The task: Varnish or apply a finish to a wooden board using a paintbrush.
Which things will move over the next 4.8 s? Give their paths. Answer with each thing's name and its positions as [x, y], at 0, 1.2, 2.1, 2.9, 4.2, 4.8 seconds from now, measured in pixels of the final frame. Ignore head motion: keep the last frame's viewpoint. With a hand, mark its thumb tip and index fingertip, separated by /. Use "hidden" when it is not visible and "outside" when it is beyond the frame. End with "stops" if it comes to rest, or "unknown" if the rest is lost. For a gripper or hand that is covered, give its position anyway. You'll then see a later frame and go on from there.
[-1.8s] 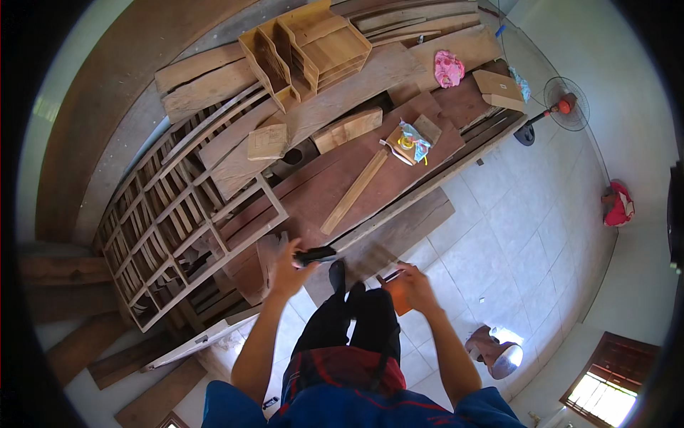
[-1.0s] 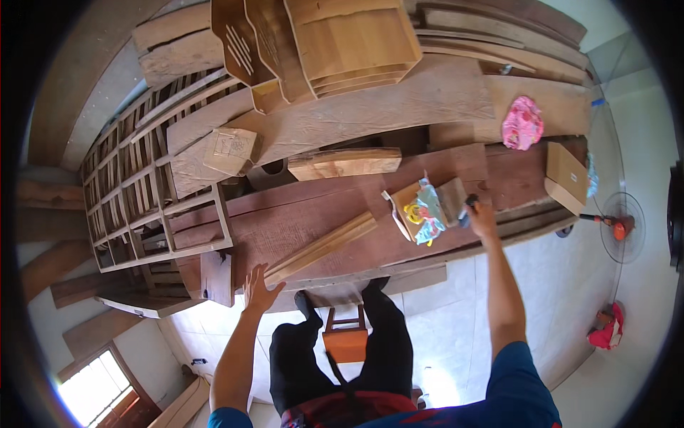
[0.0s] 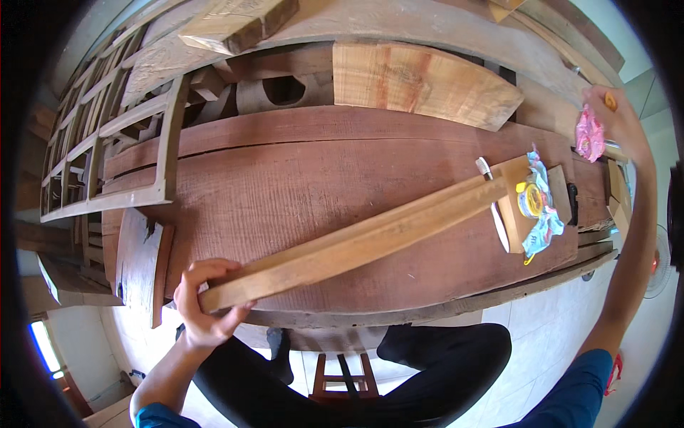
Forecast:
long light wooden board: [358, 242] [358, 206] [349, 263] [332, 254] [348, 263] [346, 261]
orange-handled paintbrush: [612, 120] [307, 343] [329, 327] [389, 260] [387, 267] [340, 320]
left hand: [254, 298]/[225, 269] [246, 241]/[244, 224] [262, 308]/[259, 276] [240, 290]/[243, 274] outside [265, 266]/[244, 242]
right hand: [589, 95]/[592, 107] [324, 358]/[317, 343] [359, 347]/[351, 329] [393, 279]/[393, 264] [379, 283]/[386, 268] [355, 327]/[347, 317]

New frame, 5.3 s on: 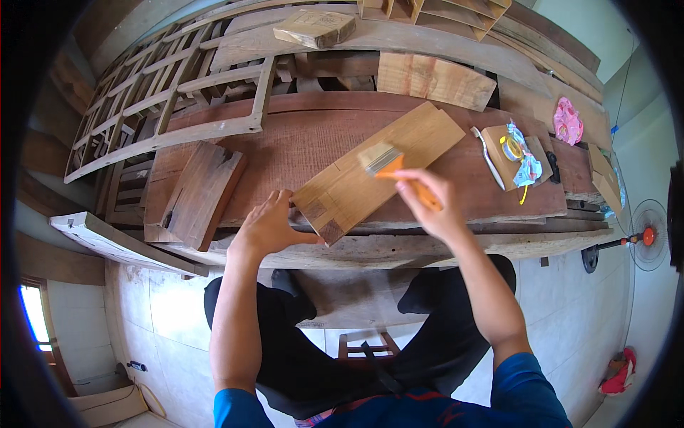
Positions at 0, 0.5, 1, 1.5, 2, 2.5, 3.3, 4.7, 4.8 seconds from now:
orange-handled paintbrush: [395, 170] [359, 215] [412, 176] [391, 200] [367, 221] [436, 158] [415, 173] [380, 191] [356, 217]
left hand: [318, 245]/[290, 200] [324, 247]/[295, 193] [327, 239]/[306, 203] [316, 211]/[307, 202] [315, 213]/[306, 199] [336, 234]/[316, 191] [303, 200]/[285, 185] [301, 187]/[280, 162] [298, 186]/[279, 160]
right hand: [396, 195]/[389, 187] [384, 219]/[376, 212] [411, 199]/[405, 194] [404, 207]/[398, 200] [387, 227]/[377, 222] [434, 175]/[427, 170] [405, 200]/[404, 191] [384, 222]/[380, 204] [370, 241]/[363, 223]

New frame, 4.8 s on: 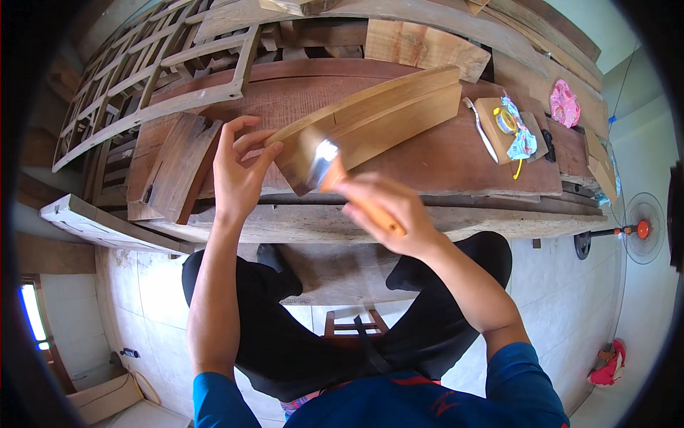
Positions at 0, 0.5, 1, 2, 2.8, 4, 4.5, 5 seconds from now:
long light wooden board: [369, 124] [372, 124] [367, 120] [374, 127] [359, 138] [368, 140] [364, 134] [366, 133]
orange-handled paintbrush: [338, 178] [365, 154] [357, 156] [374, 138] [414, 115] [435, 118] [425, 118] [428, 121]
left hand: [278, 147]/[257, 122] [279, 148]/[266, 122] [274, 141]/[257, 120] [277, 145]/[260, 126] [288, 154]/[276, 136] [298, 157]/[285, 131] [293, 153]/[290, 121] [291, 156]/[290, 122]
right hand: [353, 205]/[346, 184] [374, 178]/[367, 163] [368, 183]/[359, 165] [386, 160]/[382, 146] [426, 137]/[421, 122] [442, 134]/[435, 121] [423, 140]/[421, 126] [425, 145]/[425, 132]

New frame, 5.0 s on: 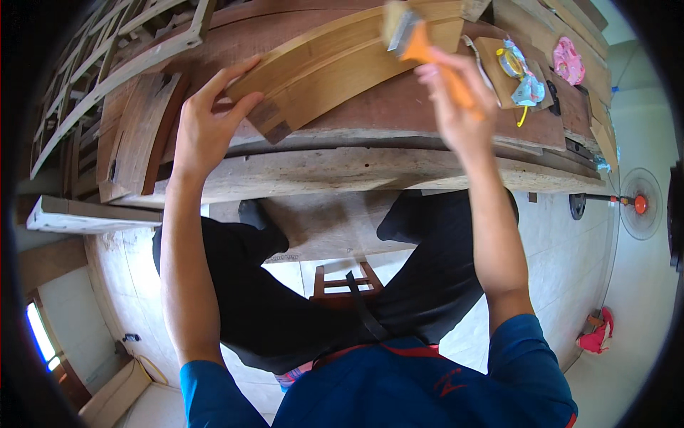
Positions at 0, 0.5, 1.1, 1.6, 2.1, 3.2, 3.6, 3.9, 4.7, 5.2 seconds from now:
long light wooden board: [344, 64] [345, 61] [344, 53] [346, 50] [358, 46] [361, 46] [354, 48] [347, 45] stops
orange-handled paintbrush: [421, 48] [438, 54] [432, 57] [377, 75] [338, 102] [339, 105] [360, 86] [303, 136] [331, 106] [317, 133]
left hand: [254, 98]/[252, 61] [253, 102]/[251, 65] [252, 109]/[249, 69] [258, 115]/[256, 74] [258, 115]/[258, 75] [259, 104]/[262, 66] [257, 103]/[258, 65] stops
right hand: [417, 75]/[417, 60] [440, 69]/[441, 61] [431, 67]/[432, 63] [389, 99]/[384, 86] [356, 129]/[352, 115] [353, 130]/[346, 115] [379, 103]/[370, 90] [331, 151]/[321, 131] [357, 125]/[349, 114] [347, 135]/[338, 121]

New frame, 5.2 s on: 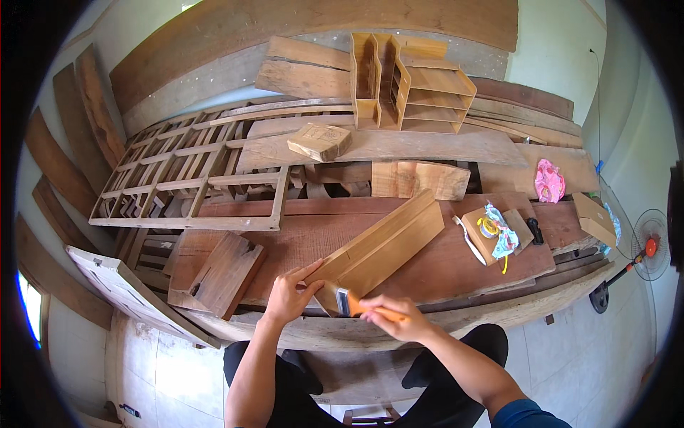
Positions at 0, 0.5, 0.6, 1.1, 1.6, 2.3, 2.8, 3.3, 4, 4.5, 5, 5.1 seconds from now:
orange-handled paintbrush: [357, 306] [380, 280] [416, 247] [363, 295] [358, 291] [365, 297] [359, 303] [390, 276] [438, 243] [436, 236] [441, 235] [452, 226]
right hand: [375, 308]/[370, 299] [396, 290]/[389, 280] [413, 268]/[409, 261] [378, 298]/[373, 288] [367, 307]/[362, 297] [382, 304]/[376, 293] [378, 312]/[371, 300] [403, 287]/[400, 279] [426, 260]/[428, 254] [437, 249]/[432, 242] [461, 231]/[454, 228] [465, 229]/[457, 226]

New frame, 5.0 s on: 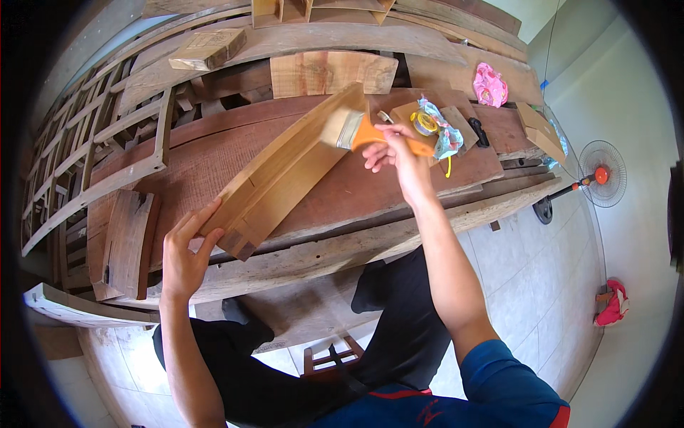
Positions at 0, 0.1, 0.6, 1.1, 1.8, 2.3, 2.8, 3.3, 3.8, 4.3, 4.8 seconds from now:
orange-handled paintbrush: [367, 133] [380, 121] [410, 124] [383, 131] [294, 198] [278, 213] [263, 256] [282, 208] [323, 153] [287, 212] [276, 244]
left hand: [219, 234]/[218, 202] [218, 232]/[217, 200] [215, 230]/[215, 199] [211, 222]/[210, 191] [213, 219]/[212, 189] [211, 225]/[211, 193] [216, 224]/[216, 193] [215, 217]/[216, 193] [214, 230]/[212, 201] [208, 225]/[208, 196] [206, 224]/[208, 198]
right hand: [394, 127]/[383, 124] [398, 123]/[386, 120] [417, 120]/[411, 125] [386, 132]/[380, 130] [309, 205]/[298, 201] [287, 241]/[277, 232] [289, 253]/[277, 242] [297, 238]/[287, 227] [316, 191]/[303, 187] [298, 233]/[290, 231] [291, 250]/[282, 247]

